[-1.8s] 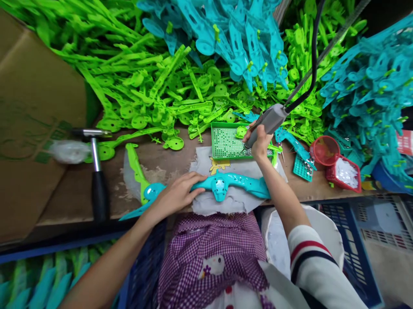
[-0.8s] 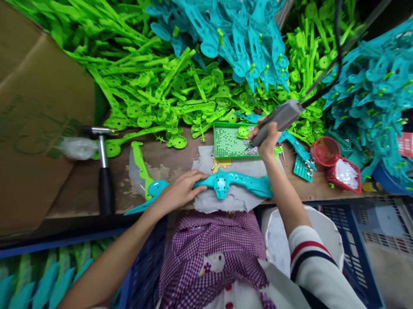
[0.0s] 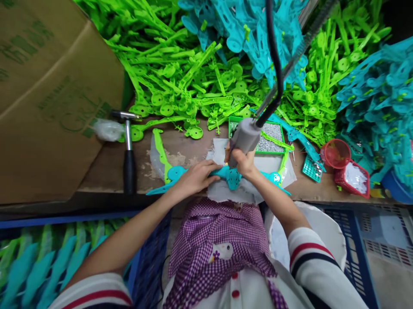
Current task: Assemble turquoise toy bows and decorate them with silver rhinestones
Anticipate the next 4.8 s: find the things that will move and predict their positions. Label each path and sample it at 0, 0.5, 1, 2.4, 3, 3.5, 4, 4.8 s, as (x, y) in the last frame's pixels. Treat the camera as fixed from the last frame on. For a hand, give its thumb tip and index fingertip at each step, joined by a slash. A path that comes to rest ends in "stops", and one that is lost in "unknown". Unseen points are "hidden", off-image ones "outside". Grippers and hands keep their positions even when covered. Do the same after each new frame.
gray corded electric screwdriver: (244, 141) (285, 112) (282, 118) (267, 181) (277, 116) (281, 117) (287, 144) (290, 121)
right hand: (229, 149)/(227, 155) (271, 120)/(257, 123) (273, 117)/(263, 122) (255, 194)/(242, 180) (269, 117)/(258, 121) (278, 115)/(264, 118) (278, 155)/(258, 149) (279, 127)/(263, 129)

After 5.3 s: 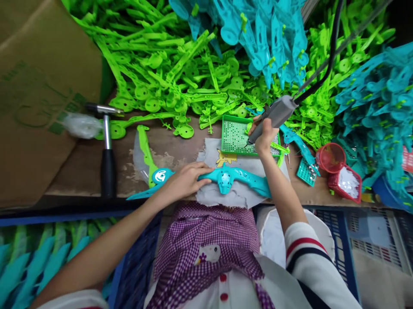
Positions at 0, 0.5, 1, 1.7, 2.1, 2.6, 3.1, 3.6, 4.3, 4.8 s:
gray corded electric screwdriver: (274, 118) (280, 117) (290, 153) (279, 161) (280, 118) (278, 118) (310, 159) (307, 131) (279, 117) (306, 120)
right hand: (268, 115)/(254, 119) (277, 116)/(261, 117) (280, 164)/(257, 154) (267, 172)/(254, 165) (275, 117)/(260, 120) (270, 116)/(258, 122) (306, 167)/(277, 159) (292, 137)/(273, 134) (269, 116)/(258, 122) (301, 126)/(276, 126)

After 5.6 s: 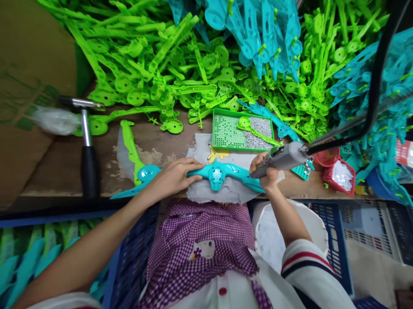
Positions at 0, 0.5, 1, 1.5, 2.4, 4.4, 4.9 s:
gray corded electric screwdriver: (282, 160) (273, 103) (258, 109) (272, 118) (188, 139) (231, 133) (169, 136)
turquoise toy bow with green limbs: (216, 175) (215, 173) (214, 175) (212, 174) (206, 177) (207, 181) (218, 176)
left hand: (203, 176)/(208, 166) (202, 176)/(207, 165) (202, 176)/(208, 167) (201, 177)/(207, 161) (186, 181)/(184, 167) (157, 209)/(139, 203) (153, 190)/(155, 186)
right hand: (268, 170)/(256, 163) (267, 113)/(250, 114) (245, 108)/(236, 113) (258, 123)/(234, 117) (164, 159)/(171, 158) (217, 144)/(196, 133) (139, 153)/(141, 147)

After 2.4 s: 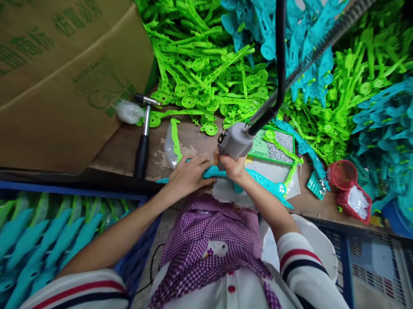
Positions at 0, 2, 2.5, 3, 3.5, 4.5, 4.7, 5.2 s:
gray corded electric screwdriver: (236, 143) (281, 145) (227, 139) (211, 140) (282, 119) (288, 121) (306, 129) (225, 152)
turquoise toy bow with green limbs: (239, 178) (253, 180) (248, 179) (249, 178) (253, 178) (255, 178) (255, 178) (252, 180)
left hand: (215, 179)/(215, 166) (199, 197)/(193, 189) (189, 182)/(187, 178) (189, 180)/(187, 177) (190, 180)/(193, 177) stops
right hand: (217, 157)/(216, 156) (272, 152)/(247, 140) (208, 148)/(200, 144) (192, 157)/(195, 159) (274, 117)/(263, 120) (282, 120)/(268, 121) (301, 128)/(280, 124) (198, 168)/(189, 155)

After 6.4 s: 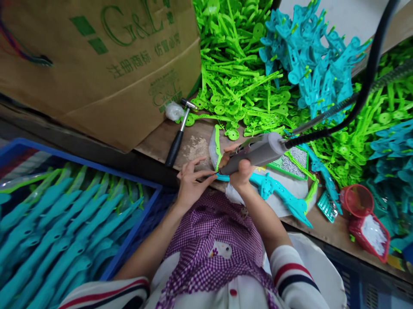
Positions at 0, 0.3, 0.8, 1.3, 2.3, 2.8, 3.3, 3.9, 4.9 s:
gray corded electric screwdriver: (256, 152) (253, 152) (240, 153) (229, 157) (303, 140) (321, 141) (283, 150) (266, 150) (308, 139)
left hand: (215, 175)/(215, 172) (215, 176)/(216, 172) (210, 177)/(211, 171) (209, 175)/(209, 173) (206, 173)/(205, 171) stops
right hand: (241, 163)/(223, 153) (238, 163)/(219, 151) (217, 163)/(215, 160) (203, 169)/(213, 168) (297, 137)/(286, 138) (317, 142)/(299, 138) (271, 155)/(255, 149) (259, 156)/(250, 153) (303, 137)/(290, 139)

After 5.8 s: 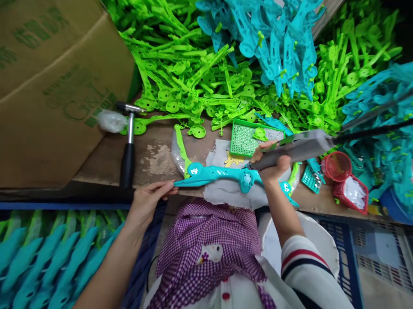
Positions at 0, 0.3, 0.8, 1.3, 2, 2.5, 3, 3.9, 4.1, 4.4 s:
gray corded electric screwdriver: (296, 149) (330, 170) (342, 180) (355, 181) (341, 183) (337, 177) (357, 163) (289, 128) (289, 127) (299, 128)
left hand: (174, 184)/(173, 181) (179, 185)/(167, 171) (233, 177)/(232, 168) stops
right hand: (284, 158)/(262, 149) (321, 174)/(295, 162) (330, 185)/(302, 171) (342, 188)/(310, 172) (329, 187)/(309, 176) (323, 180)/(307, 174) (336, 160)/(311, 151) (280, 125)/(270, 128) (280, 126)/(269, 130) (293, 125)/(279, 125)

